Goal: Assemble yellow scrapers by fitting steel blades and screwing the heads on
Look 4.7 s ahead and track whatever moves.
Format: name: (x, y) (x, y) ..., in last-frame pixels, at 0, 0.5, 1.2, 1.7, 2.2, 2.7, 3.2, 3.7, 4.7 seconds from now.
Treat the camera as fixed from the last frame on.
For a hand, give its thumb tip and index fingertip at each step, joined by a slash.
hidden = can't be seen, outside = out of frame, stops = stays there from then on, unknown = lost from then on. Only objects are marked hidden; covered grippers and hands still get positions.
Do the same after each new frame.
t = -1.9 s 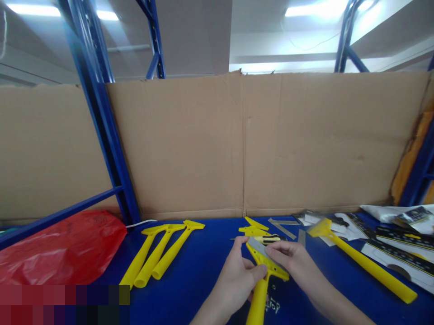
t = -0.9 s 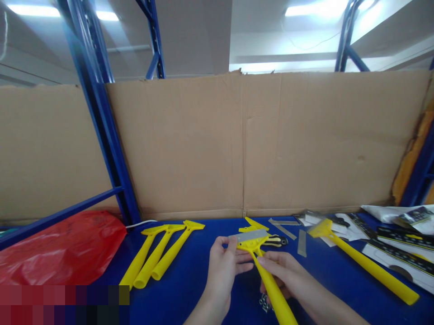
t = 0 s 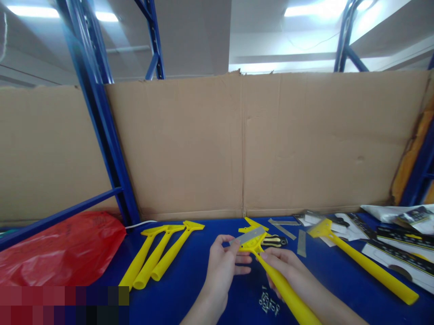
yellow scraper handle: (275, 277) (284, 270) (284, 269) (283, 268) (284, 268) (285, 266) (283, 266) (278, 272) (277, 272)
steel scraper blade: (250, 235) (257, 225) (259, 223) (259, 223) (259, 223) (262, 221) (259, 222) (256, 230) (252, 228)
yellow scraper clamp plate: hidden (262, 256) (262, 268) (260, 267) (259, 264) (260, 259) (226, 222) (247, 225) (252, 235)
left hand: (238, 237)/(235, 237) (242, 237)/(241, 248) (254, 270)/(257, 254) (250, 274)/(248, 261) (247, 266)/(249, 265) (244, 260)/(249, 268) (223, 224)/(221, 227) (238, 228)/(237, 228) (237, 228)/(234, 228)
right hand: (257, 250)/(261, 264) (266, 237)/(265, 249) (268, 237)/(267, 247) (267, 236)/(265, 245) (268, 236)/(265, 245) (269, 234)/(269, 246) (267, 236)/(267, 247) (260, 245)/(263, 258) (259, 245)/(262, 258)

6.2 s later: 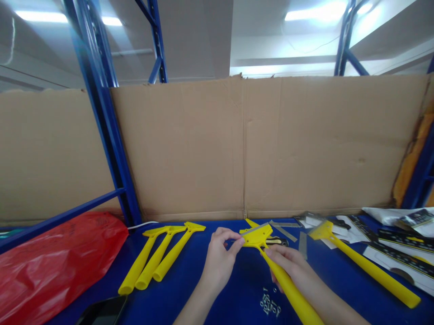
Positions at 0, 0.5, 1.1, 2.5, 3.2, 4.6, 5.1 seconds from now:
yellow scraper handle: (279, 274) (277, 276) (279, 273) (238, 225) (241, 225) (248, 226) (253, 225)
steel scraper blade: (254, 228) (251, 231) (253, 229) (256, 249) (262, 254) hidden hidden
yellow scraper clamp plate: (256, 236) (253, 238) (255, 236) (252, 244) (257, 248) (260, 249) (259, 257)
small metal screw: (265, 290) (265, 290) (265, 290) (265, 290) (269, 291) (262, 267) (261, 267)
left hand: (242, 238)/(243, 241) (243, 241)/(242, 238) (241, 239)/(243, 228) (253, 249)/(249, 250) (256, 261)/(252, 255) (264, 269)/(257, 263) (272, 271)/(260, 266)
right hand: (262, 247)/(265, 259) (261, 249)/(262, 262) (263, 245)/(266, 257) (268, 290)/(259, 292) (274, 287)/(271, 294) (262, 267)/(257, 256) (263, 267)/(255, 256)

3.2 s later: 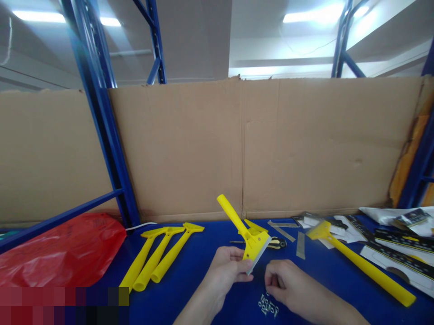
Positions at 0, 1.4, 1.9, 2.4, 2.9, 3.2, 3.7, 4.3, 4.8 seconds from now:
yellow scraper handle: (239, 226) (246, 227) (251, 226) (253, 226) (255, 226) (256, 226) (257, 227) (240, 225) (228, 221)
steel scraper blade: (260, 255) hidden hidden hidden hidden hidden hidden (255, 254) (243, 243)
yellow scraper clamp plate: (255, 248) (258, 249) (257, 257) (258, 259) (258, 259) (258, 259) (262, 257) (251, 248) (239, 239)
small metal screw: (267, 291) (260, 267) (259, 267) (259, 269) (258, 268) (258, 268) (258, 267) (246, 254) (234, 246)
left hand: (254, 261)/(250, 256) (262, 269)/(255, 263) (270, 271)/(258, 267) (261, 274)/(259, 268) (264, 272)/(259, 271) (262, 273)/(259, 270) (261, 271)/(258, 270) (248, 259)/(247, 254) (236, 248)/(238, 245)
right hand: (272, 287)/(269, 294) (260, 268)/(256, 256) (261, 267)/(253, 256) (261, 268)/(251, 258) (262, 266)/(253, 248) (263, 266)/(254, 250) (265, 263)/(266, 244) (273, 248)/(272, 245) (280, 253)/(272, 233)

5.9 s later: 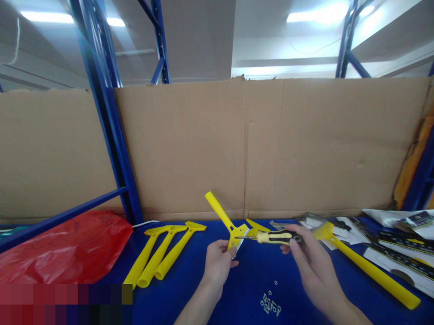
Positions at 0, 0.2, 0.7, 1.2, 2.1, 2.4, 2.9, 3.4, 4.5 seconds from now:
yellow and black screwdriver: (271, 237) (268, 241) (268, 242) (268, 245) (268, 247) (267, 250) (268, 251) (267, 249) (266, 248)
right hand: (292, 240)/(283, 228) (289, 242)/(280, 232) (288, 242)/(279, 232) (284, 247)/(274, 238) (282, 244)/(277, 234) (281, 240)/(277, 233) (280, 241)/(276, 233) (280, 240)/(277, 232) (279, 245)/(274, 227)

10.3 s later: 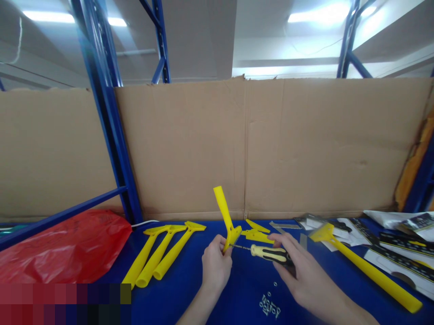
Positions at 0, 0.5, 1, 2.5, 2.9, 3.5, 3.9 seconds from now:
yellow scraper handle: (227, 218) (230, 217) (225, 211) (279, 263) (281, 254) (281, 256) (280, 258)
steel scraper blade: hidden hidden hidden (251, 222) (261, 212) (261, 213) (258, 216)
yellow scraper clamp plate: (233, 237) (235, 235) (233, 229) (252, 229) (263, 219) (261, 220) (259, 222)
yellow and black screwdriver: (264, 253) (264, 253) (262, 258) hidden (269, 243) (269, 243) hidden
left hand: (228, 248)/(229, 248) (228, 246)/(230, 248) (228, 239)/(229, 240) (237, 244)/(239, 229) (264, 278)/(271, 281) (263, 291)/(271, 293) (262, 293)/(267, 293)
right hand: (276, 257)/(266, 240) (272, 252)/(268, 254) (268, 263)/(263, 246) (268, 251)/(263, 242) (273, 241)/(271, 232) (272, 242)/(269, 234) (271, 244)/(269, 235)

